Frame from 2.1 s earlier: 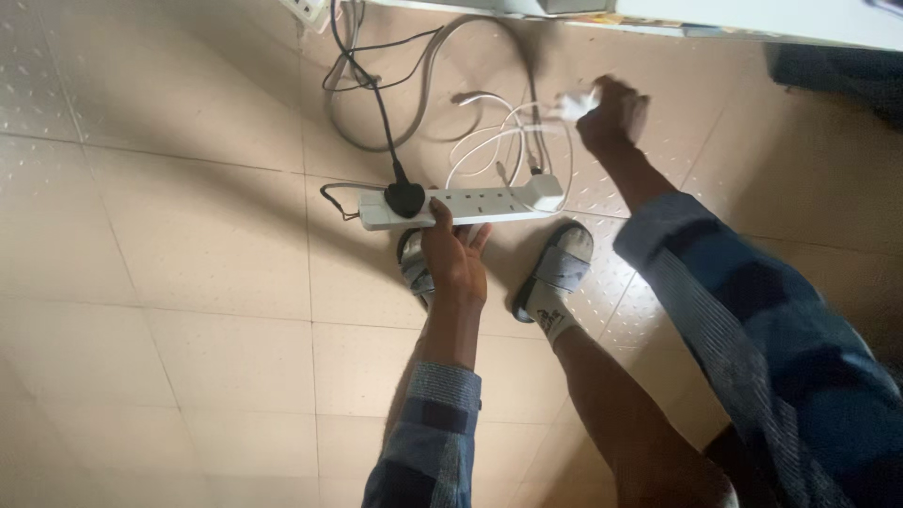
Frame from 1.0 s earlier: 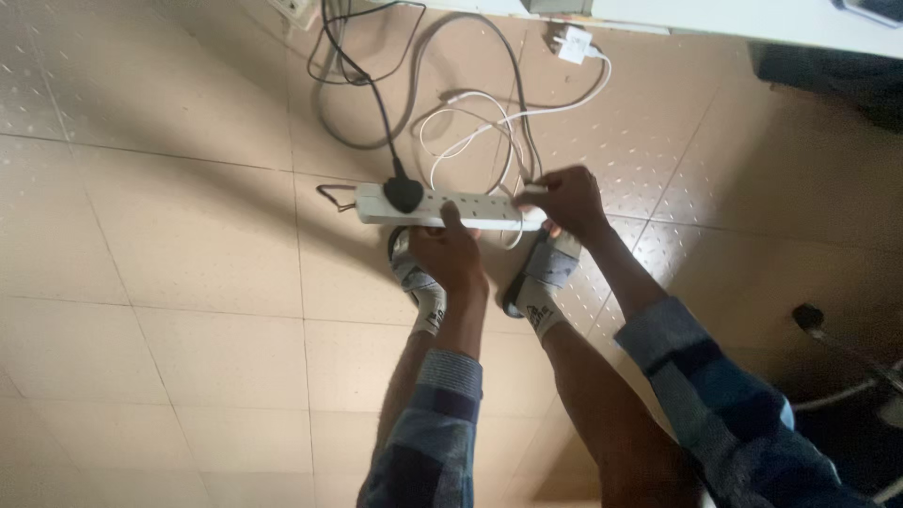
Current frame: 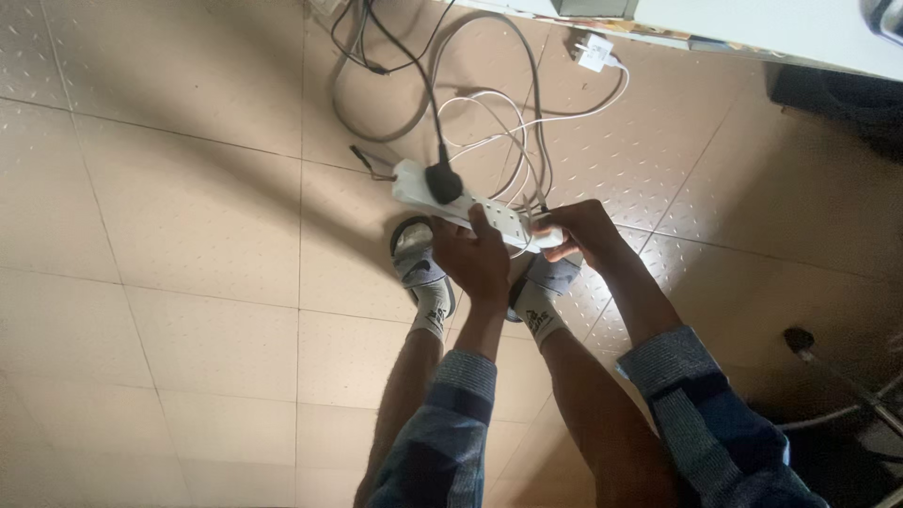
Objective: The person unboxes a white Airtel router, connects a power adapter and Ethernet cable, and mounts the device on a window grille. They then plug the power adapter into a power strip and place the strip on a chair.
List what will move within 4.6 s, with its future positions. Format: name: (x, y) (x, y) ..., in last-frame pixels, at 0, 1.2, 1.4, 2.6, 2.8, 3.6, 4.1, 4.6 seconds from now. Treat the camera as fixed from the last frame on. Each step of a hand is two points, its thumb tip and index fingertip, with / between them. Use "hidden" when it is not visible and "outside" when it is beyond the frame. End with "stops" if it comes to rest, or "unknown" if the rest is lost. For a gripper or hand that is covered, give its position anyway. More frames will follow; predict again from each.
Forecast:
white power strip: (476, 210) (482, 215) (491, 220) (465, 250) (502, 304) outside outside outside
rounded white plug with cable: (547, 233) (548, 160) (548, 152) stops
left hand: (476, 207)/(454, 199) (472, 216)/(470, 213) (484, 219)/(484, 218) (475, 251)/(477, 250) (500, 329)/(501, 330) (692, 454)/(679, 439) unknown
right hand: (541, 219)/(536, 223) (543, 119)/(545, 122) (434, 192)/(473, 179) (509, 275)/(499, 240) (560, 370)/(560, 313) outside/(897, 439) outside outside

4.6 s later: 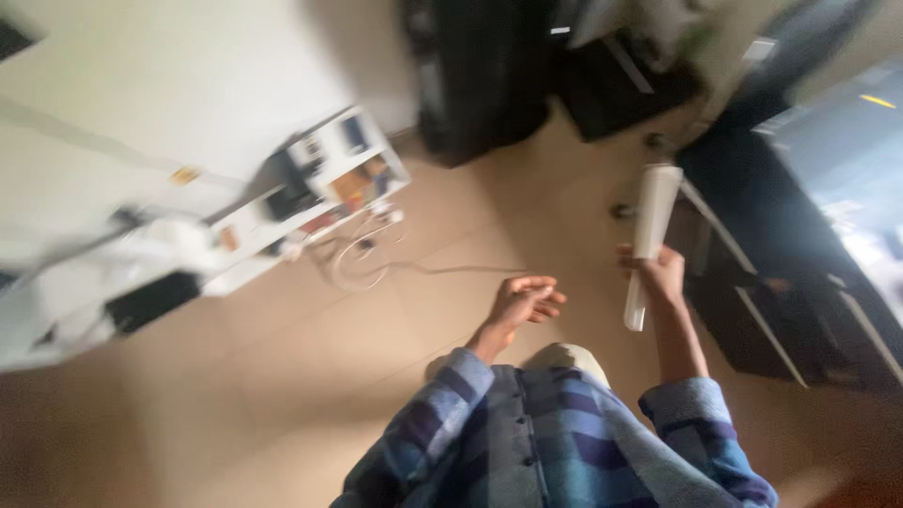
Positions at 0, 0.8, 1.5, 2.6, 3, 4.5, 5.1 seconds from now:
white power strip: (649, 246) (739, 215) (736, 100) (732, 102) (705, 86) (654, 59) (662, 61)
black office chair: (776, 92) (776, 92) (776, 92) (776, 92) (776, 92) outside outside
left hand: (547, 287)/(552, 283) (682, 204)/(677, 204) (706, 96)/(705, 99) (717, 99)/(712, 97) (689, 87)/(682, 88) (642, 54)/(628, 60) (652, 52)/(639, 51)
right hand: (631, 252)/(624, 247) (775, 214)/(776, 183) (794, 136)/(809, 120) (777, 84)/(799, 54) (777, 52)/(798, 22) outside outside

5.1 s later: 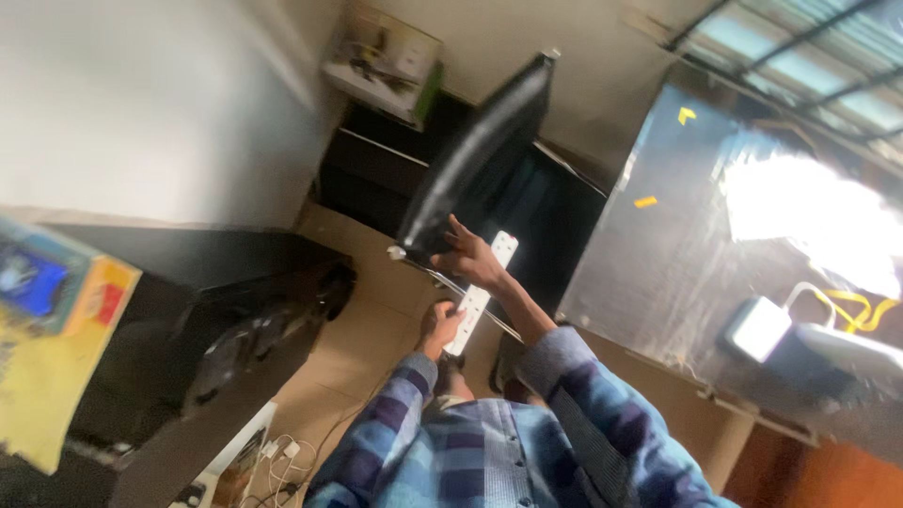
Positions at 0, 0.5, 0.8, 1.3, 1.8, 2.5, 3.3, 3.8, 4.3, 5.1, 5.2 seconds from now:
white power strip: (480, 294) (496, 264) (502, 258) (536, 278) stops
black power adapter with cable: (848, 400) (848, 400) (848, 400) (848, 400) (848, 400) (848, 400) (848, 400) (902, 430) outside (727, 504) (708, 497)
left hand: (467, 308)/(452, 302) (481, 281)/(481, 274) (484, 273)/(481, 256) (554, 293)/(557, 284) (674, 427)/(704, 413) outside outside outside (848, 505)/(849, 494) outside outside
right hand: (437, 259)/(458, 213) (546, 272)/(546, 258) (553, 272)/(553, 259) (596, 308)/(593, 292) (735, 464)/(710, 481) outside outside outside outside outside outside

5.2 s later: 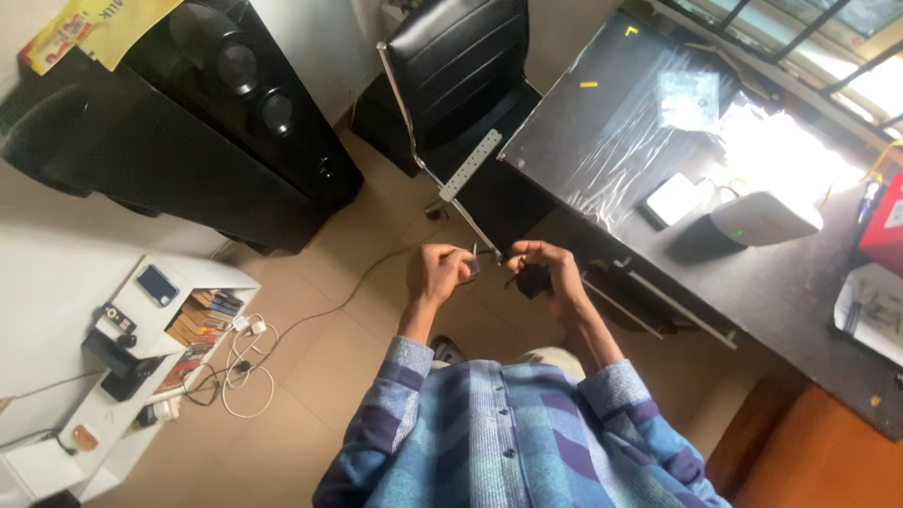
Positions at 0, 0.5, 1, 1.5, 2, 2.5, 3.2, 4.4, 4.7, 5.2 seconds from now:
black power adapter with cable: (532, 279) (519, 230) (625, 211) (614, 219) (533, 236) (522, 240) (528, 237) (523, 253) (517, 247) (548, 230)
left hand: (460, 254)/(466, 256) (474, 225)/(474, 255) (476, 204)/(462, 233) (442, 206)/(447, 223) (493, 223)/(502, 213) (486, 206)/(490, 191) (508, 218)/(510, 210) (475, 221)/(473, 243) (481, 210)/(481, 234) (471, 223)/(473, 243)
right hand: (532, 253)/(515, 242) (528, 179)/(512, 204) (666, 163)/(635, 177) (620, 183)/(619, 165) (520, 198)/(515, 211) (499, 217)/(503, 224) (520, 210)/(511, 212) (505, 226)/(500, 210) (499, 218)/(496, 228) (544, 200)/(536, 206)

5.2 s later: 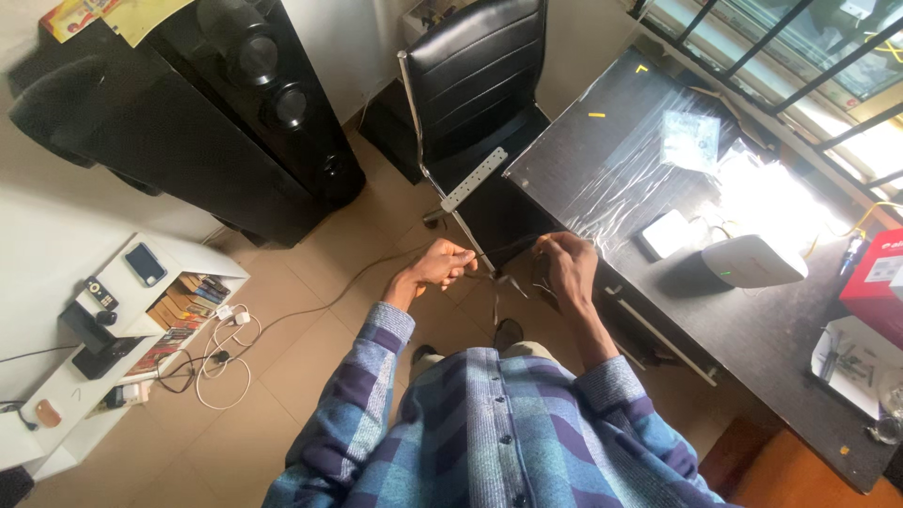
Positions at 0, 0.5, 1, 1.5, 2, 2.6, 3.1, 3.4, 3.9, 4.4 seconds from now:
black power adapter with cable: (546, 265) (552, 269) (554, 273) (512, 280) (547, 267) (521, 270) (542, 265) (538, 269) (503, 250) (495, 222)
left hand: (472, 252)/(472, 272) (452, 249)/(444, 268) (441, 231)/(448, 249) (495, 247)/(493, 269) (467, 247)/(471, 266) (489, 256)/(493, 273) (470, 262)/(476, 273) (452, 252)/(460, 257) (468, 249)/(464, 234) (476, 222)/(475, 208)
right hand: (547, 241)/(539, 244) (557, 238)/(550, 241) (558, 235)/(568, 224) (507, 247)/(494, 254) (555, 232)/(541, 235) (523, 247)/(513, 249) (550, 238)/(541, 240) (546, 237)/(531, 244) (497, 264)/(497, 235) (488, 233)/(501, 191)

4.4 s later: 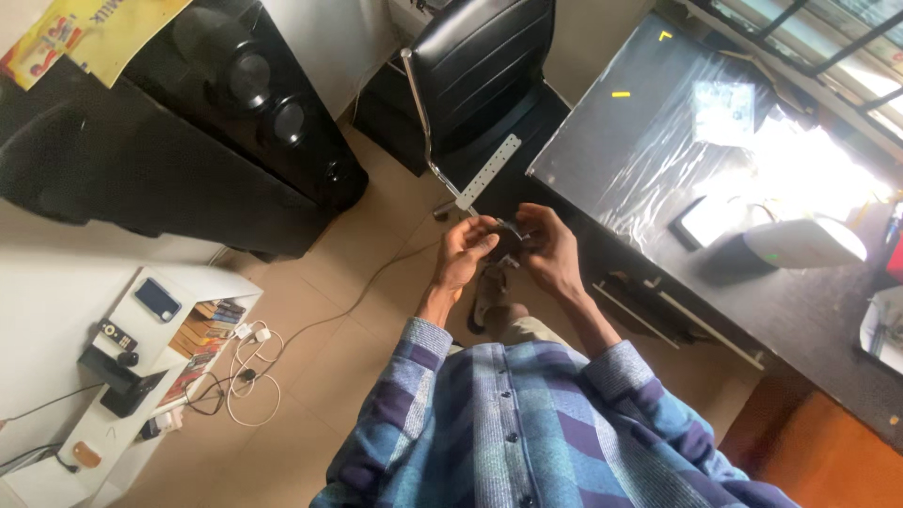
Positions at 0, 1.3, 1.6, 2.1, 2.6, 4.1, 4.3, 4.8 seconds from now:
black power adapter with cable: (516, 238) (520, 123) (515, 122) (511, 129) (515, 134) (494, 114) (481, 150) (481, 137)
left hand: (496, 239)/(493, 222) (490, 150)/(489, 141) (491, 160)/(491, 146) (489, 178)/(494, 155) (483, 186)/(490, 172) (471, 152)/(479, 138) (470, 145)/(482, 135) (478, 146)/(488, 138)
right hand: (511, 253)/(521, 207) (510, 121)/(526, 109) (513, 132)/(524, 113) (512, 140)/(523, 119) (512, 147)/(526, 127) (487, 125)/(506, 103) (483, 125)/(510, 90) (471, 127)/(489, 109)

